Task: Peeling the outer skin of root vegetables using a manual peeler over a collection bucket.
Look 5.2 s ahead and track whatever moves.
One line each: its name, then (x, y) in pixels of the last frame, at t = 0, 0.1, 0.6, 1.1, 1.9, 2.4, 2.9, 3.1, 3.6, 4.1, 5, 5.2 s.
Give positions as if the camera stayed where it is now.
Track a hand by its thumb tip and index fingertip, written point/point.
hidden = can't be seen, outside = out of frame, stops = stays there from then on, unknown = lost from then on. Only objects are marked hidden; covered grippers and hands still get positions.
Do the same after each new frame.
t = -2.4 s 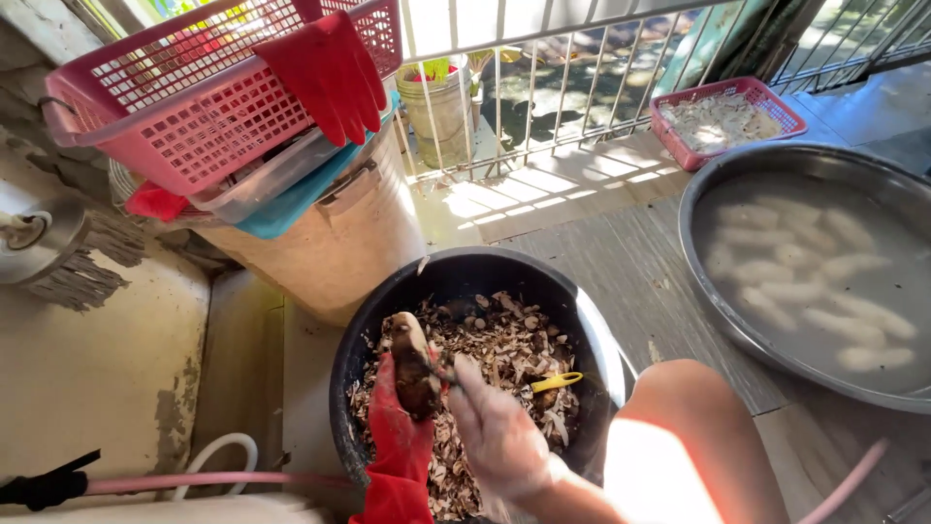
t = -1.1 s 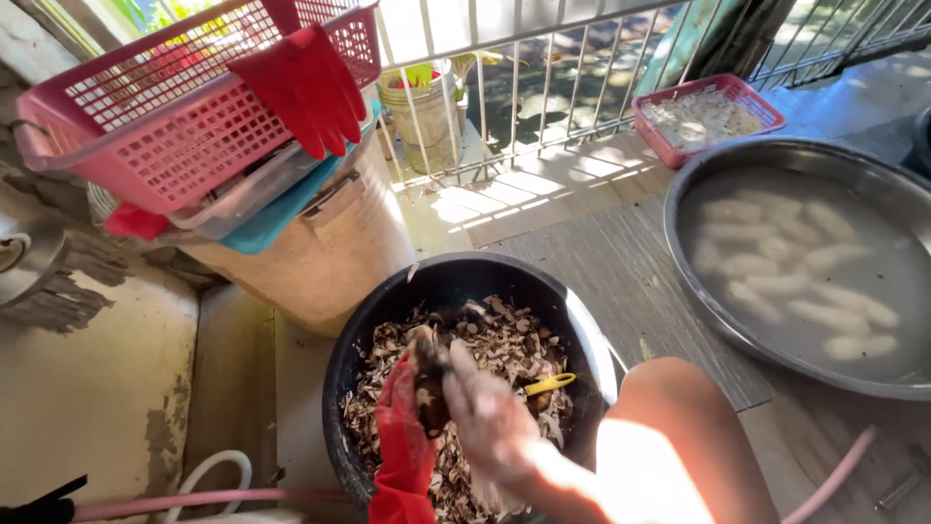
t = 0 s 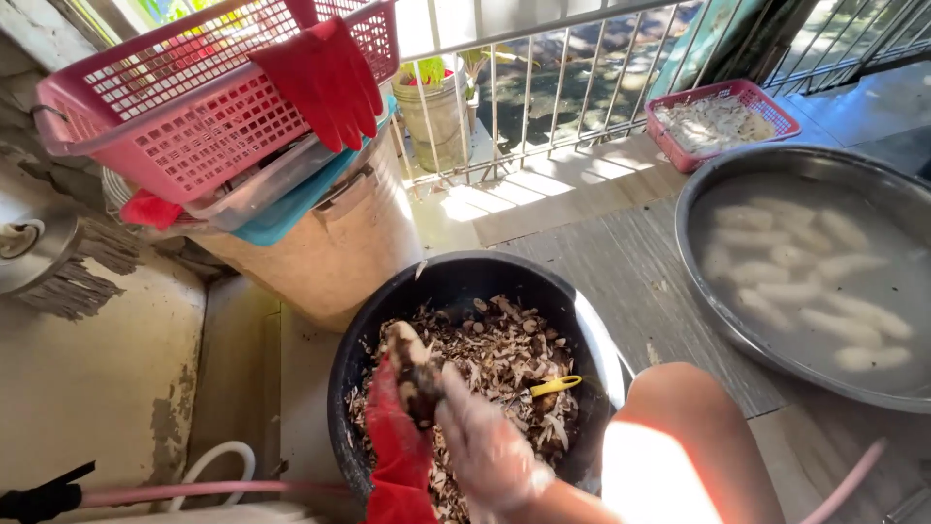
root vegetable: (412, 373) (398, 366) (419, 370) (406, 369) (394, 360) (436, 369) (432, 365) (433, 365) (431, 362) (422, 355) (434, 356) (440, 349)
black peeler: (428, 384) (427, 425) (437, 369) (429, 420) (435, 404) (459, 335) (449, 369) (457, 349) (448, 368) (445, 381) (444, 372) (455, 340)
left hand: (389, 366)/(403, 345) (374, 364)/(397, 342) (394, 367)/(411, 347) (382, 368)/(400, 349) (382, 368)/(393, 344) (418, 365)/(420, 346) (419, 368)/(420, 347) (419, 367)/(420, 345) (417, 367)/(416, 344) (406, 366)/(404, 343) (421, 370)/(413, 346) (423, 369)/(418, 344)
right hand: (443, 404)/(441, 369) (441, 435)/(440, 404) (445, 391)/(438, 363) (444, 434)/(440, 398) (448, 430)/(443, 389) (466, 354)/(477, 318) (452, 388)/(450, 352) (462, 369)/(466, 337) (455, 389)/(465, 347) (454, 401)/(451, 370) (456, 385)/(463, 344) (463, 364)/(460, 326)

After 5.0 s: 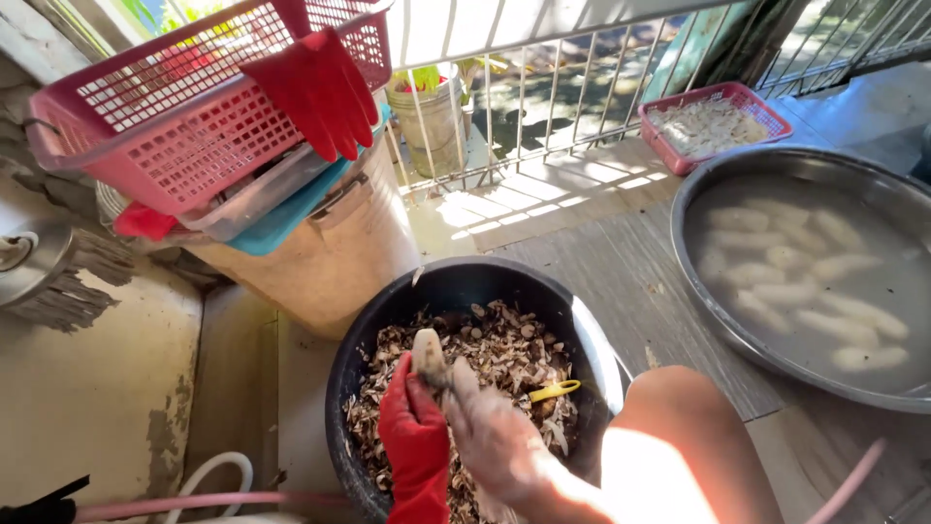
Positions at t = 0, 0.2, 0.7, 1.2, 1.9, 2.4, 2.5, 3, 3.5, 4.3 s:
root vegetable: (429, 364) (435, 357) (424, 374) (414, 369) (394, 369) (395, 367) (390, 374) (444, 382) (443, 406) (441, 381)
black peeler: (439, 380) (450, 348) (439, 374) (430, 417) (434, 431) (425, 395) (422, 423) (491, 356) (471, 342) (462, 363)
left hand: (416, 378)/(408, 354) (418, 377)/(413, 352) (428, 391)/(408, 362) (383, 376)/(397, 360) (382, 370)/(388, 354) (386, 369)/(393, 357) (382, 370)/(392, 358) (433, 382)/(436, 358) (413, 378)/(441, 357) (472, 401)/(436, 343)
right hand: (452, 393)/(458, 351) (458, 372)/(454, 333) (449, 392)/(443, 352) (446, 439)/(445, 393) (450, 450)/(443, 418) (441, 428)/(440, 377) (438, 456)/(441, 398) (494, 366)/(481, 365) (473, 365)/(483, 330) (465, 388)/(445, 373)

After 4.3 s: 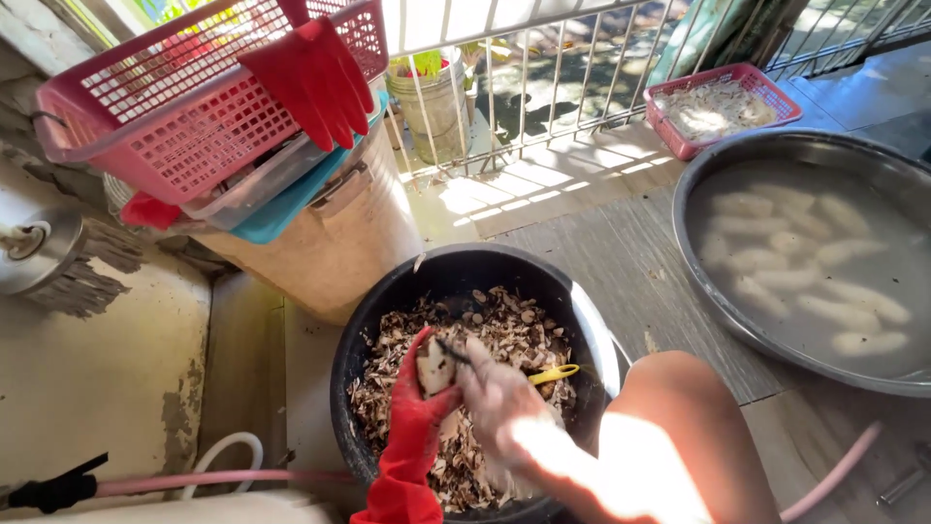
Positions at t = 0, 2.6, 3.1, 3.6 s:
black peeler: (454, 352) (457, 348) (450, 372) (448, 356)
left hand: (465, 389)/(432, 333) (471, 407)/(428, 331) (468, 402)/(419, 331) (470, 396)/(416, 331)
right hand: (456, 377)/(438, 362) (483, 370)/(464, 351) (466, 384)/(470, 351) (450, 372)/(445, 358)

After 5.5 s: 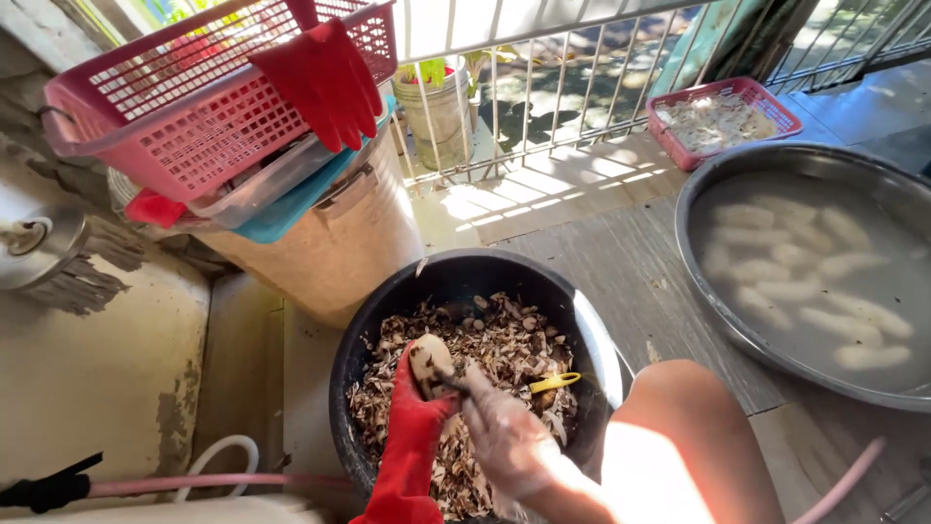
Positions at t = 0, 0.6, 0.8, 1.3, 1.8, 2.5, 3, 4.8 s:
root vegetable: (432, 367) (435, 379) (415, 373) (432, 379) (432, 389) (424, 384) (429, 384) (435, 367)
black peeler: (452, 381) (450, 367) (437, 415) (444, 372) (439, 392) (434, 420) (442, 379) (450, 396)
left hand: (460, 401)/(416, 344) (409, 373)/(419, 344) (386, 367)/(408, 349) (411, 366)/(413, 339) (414, 378)/(423, 352) (397, 364)/(421, 352) (404, 362)/(410, 345) (465, 395)/(424, 336)
right hand: (462, 408)/(450, 384) (454, 396)/(446, 372) (447, 420)/(421, 395) (451, 395)/(443, 388) (456, 420)/(453, 374) (469, 446)/(452, 410) (452, 402)/(456, 370) (463, 405)/(463, 350)

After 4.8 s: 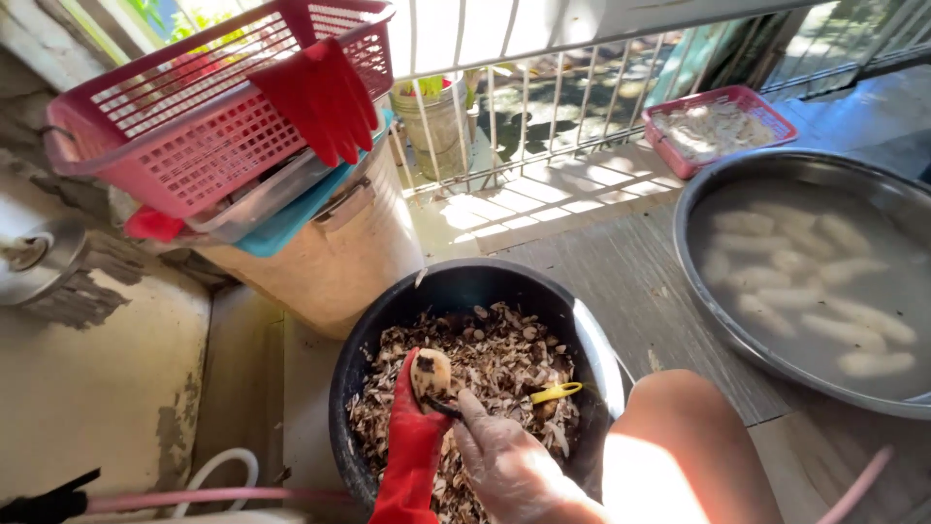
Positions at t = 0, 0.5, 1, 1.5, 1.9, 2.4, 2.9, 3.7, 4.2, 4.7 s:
root vegetable: (431, 378) (443, 381) (435, 391) (425, 392) (433, 390) (421, 394) (430, 400) (434, 397) (439, 387) (433, 384)
black peeler: (444, 409) (450, 370) (454, 382) (439, 395) (436, 368) (426, 430) (434, 387) (444, 394) (457, 367) (445, 393)
left hand: (461, 407)/(419, 348) (470, 402)/(421, 346) (421, 381)/(412, 354) (415, 409)/(415, 384) (414, 376)/(413, 346) (399, 376)/(396, 349) (395, 375)/(415, 358) (412, 378)/(435, 372) (464, 405)/(433, 347) (451, 410)/(427, 351)
right hand: (457, 418)/(457, 362) (461, 405)/(467, 365) (461, 403)/(467, 366) (446, 421)/(440, 383) (444, 398)/(444, 365) (435, 440)/(445, 388) (439, 414)/(437, 391) (452, 412)/(444, 382) (467, 388)/(448, 353) (458, 412)/(467, 367)

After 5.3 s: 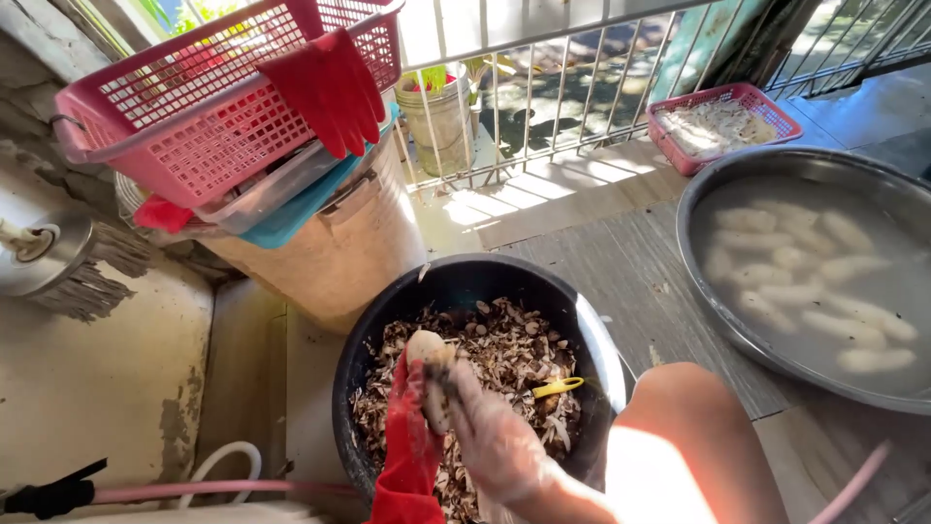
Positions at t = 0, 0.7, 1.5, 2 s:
root vegetable: (432, 378) (419, 350) (415, 375) (411, 378)
black peeler: (444, 380) (457, 396) (486, 437) hidden
left hand: (410, 370)/(417, 346) (395, 373)/(404, 341) (447, 387)/(404, 337) (397, 359)/(394, 339)
right hand: (450, 407)/(452, 370) (474, 422)/(471, 375) (503, 442)/(489, 440) (550, 423)/(545, 428)

